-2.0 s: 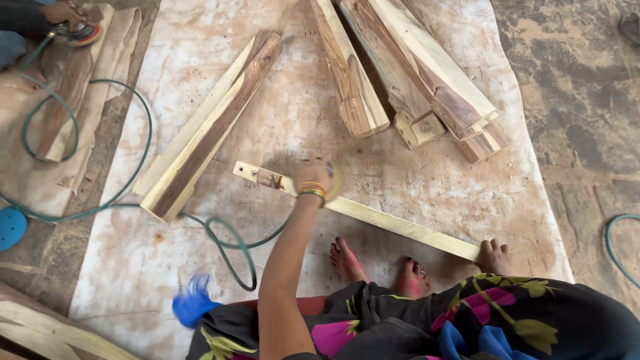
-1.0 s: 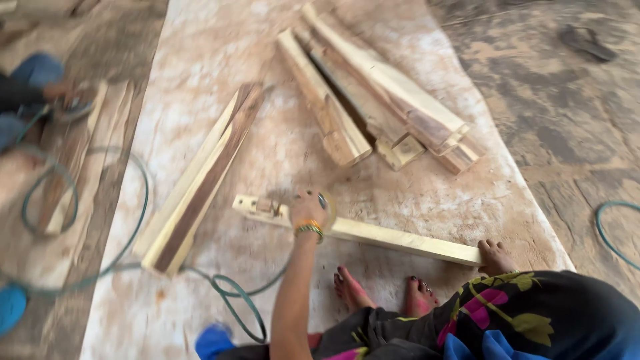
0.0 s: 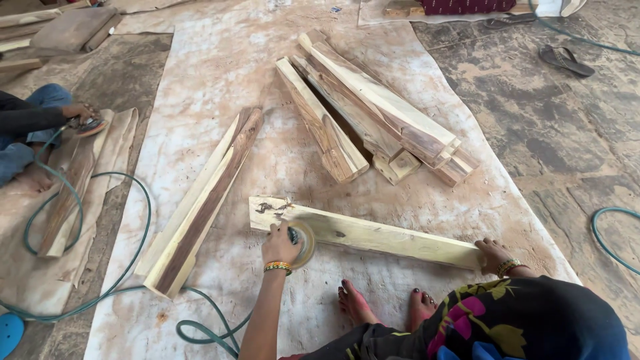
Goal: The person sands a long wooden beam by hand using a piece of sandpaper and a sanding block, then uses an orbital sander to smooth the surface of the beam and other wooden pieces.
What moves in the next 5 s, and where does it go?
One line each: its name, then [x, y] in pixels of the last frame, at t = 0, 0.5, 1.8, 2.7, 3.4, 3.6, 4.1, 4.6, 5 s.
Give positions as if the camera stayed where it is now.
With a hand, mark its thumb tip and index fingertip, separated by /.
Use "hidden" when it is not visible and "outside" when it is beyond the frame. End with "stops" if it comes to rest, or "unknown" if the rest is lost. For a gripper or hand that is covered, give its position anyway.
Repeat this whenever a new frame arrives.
long pale wooden beam: [365, 235] [364, 230] [362, 233] [353, 224] [352, 224] [356, 225] [352, 227] [355, 233] [360, 239]
orbital sander with yellow disc: [294, 241] [281, 270] [282, 260] [281, 259] [275, 267] stops
left hand: [301, 241]/[288, 224] [288, 271]/[278, 254] [289, 266]/[274, 246] [288, 264]/[273, 246] [370, 244]/[365, 224] [367, 226]/[360, 214] [278, 175]/[262, 168] [348, 215]/[314, 230] [361, 235]/[350, 237]
right hand: [477, 275]/[468, 242] [478, 273]/[468, 239] [447, 273]/[452, 229] [446, 284]/[437, 263] [442, 281]/[441, 262] [442, 280]/[439, 259] [441, 287]/[441, 266] [446, 291]/[442, 270] [445, 292]/[448, 258]

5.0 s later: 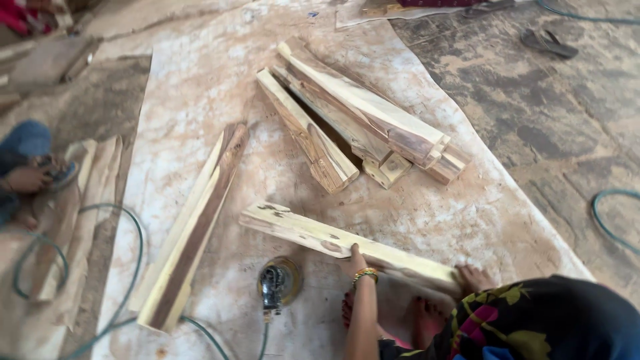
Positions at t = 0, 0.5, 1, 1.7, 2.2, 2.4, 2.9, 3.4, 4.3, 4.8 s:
long pale wooden beam: [352, 247] [327, 131] [485, 152] [372, 251] [353, 232] [347, 231] [358, 232] stops
orbital sander with yellow disc: [278, 282] [278, 282] [278, 282] [278, 282] [278, 282] [278, 282] [278, 282] [278, 282] [276, 277] [294, 233]
left hand: [353, 242]/[342, 246] [379, 173]/[348, 171] [456, 180]/[446, 159] [361, 249]/[364, 238] [401, 244]/[404, 228] [469, 255]/[473, 239] [414, 253]/[417, 231] [412, 268]/[422, 248] [283, 279]/[265, 265] [302, 238]/[286, 219]
right hand: [440, 292]/[441, 258] [423, 267]/[447, 222] [526, 134]/[577, 102] [481, 236]/[483, 226] [493, 243]/[485, 242] [499, 242]/[489, 242] [498, 239]/[487, 241] [465, 254]/[475, 241] [457, 259]/[467, 243] [459, 258]/[468, 241]

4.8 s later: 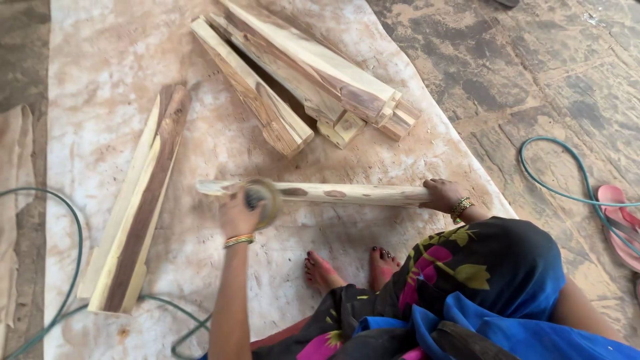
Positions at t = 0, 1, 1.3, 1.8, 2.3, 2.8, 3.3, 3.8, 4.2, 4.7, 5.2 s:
long pale wooden beam: [318, 193] [312, 196] [333, 198] [316, 196] [313, 197] [329, 199] [311, 197] [303, 198] [306, 199] [305, 197] [314, 202]
orbital sander with yellow disc: [255, 202] [366, 186] [314, 187] [351, 181] [342, 178] [309, 183] [366, 182] [328, 185] [365, 189] [363, 185] [285, 188]
left hand: [265, 206]/[246, 188] [374, 189]/[374, 178] [320, 183]/[312, 174] [362, 187]/[359, 172] [356, 188]/[350, 174] [317, 179]/[303, 177] [377, 181]/[375, 165] [335, 180]/[334, 173] [381, 186]/[378, 173] [377, 181]/[375, 170] [288, 183]/[286, 172]
right hand: [420, 208]/[427, 191] [412, 211]/[425, 194] [413, 210]/[423, 193] [417, 207]/[427, 190] [416, 208]/[424, 189] [417, 210]/[423, 192] [414, 212]/[426, 197] [414, 217]/[423, 201] stops

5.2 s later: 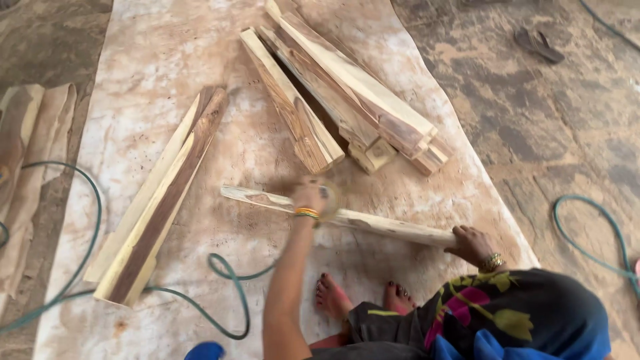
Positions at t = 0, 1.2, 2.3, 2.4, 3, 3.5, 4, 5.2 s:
long pale wooden beam: [343, 217] [345, 206] [354, 197] [353, 197] [353, 200] [348, 204] [340, 208] [351, 225]
orbital sander with yellow disc: [319, 197] [223, 170] [261, 172] [278, 176] [230, 175] [252, 170] [268, 189] [220, 188]
left hand: [322, 193]/[321, 182] [224, 161]/[213, 159] [264, 174]/[253, 163] [284, 179]/[275, 169] [231, 168]/[216, 165] [254, 160]/[241, 156] [276, 188]/[268, 179] [222, 180]/[215, 173]
right hand: [441, 250]/[452, 236] [434, 231]/[434, 216] [436, 218]/[436, 198] [434, 222]/[432, 196] [435, 221]/[435, 201] [433, 233]/[433, 215] [431, 239]/[428, 217] [425, 253]/[418, 237]

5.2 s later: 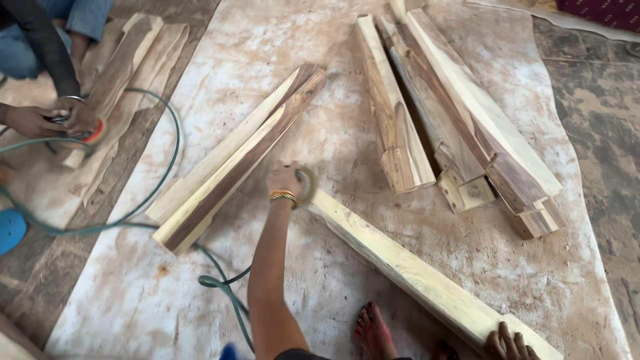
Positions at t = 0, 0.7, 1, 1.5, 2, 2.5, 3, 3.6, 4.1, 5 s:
long pale wooden beam: [410, 268] [404, 256] [404, 252] [408, 252] [416, 252] [414, 252] [412, 253] [408, 249] stops
orbital sander with yellow disc: [295, 183] [338, 195] [294, 174] [339, 219] [318, 243] [318, 238] [318, 239] stops
left hand: [301, 176]/[295, 166] [348, 192]/[342, 175] [299, 167]/[288, 157] [346, 222]/[337, 199] [326, 245]/[314, 223] [329, 242]/[314, 219] [326, 239]/[315, 221] stops
right hand: [490, 337]/[486, 316] [502, 347]/[489, 303] [503, 335]/[505, 305] [503, 328]/[503, 296] [505, 328]/[507, 297] [501, 326]/[504, 297] [498, 328]/[502, 298] [500, 327]/[505, 305] [499, 326]/[502, 304] [498, 328]/[504, 309]

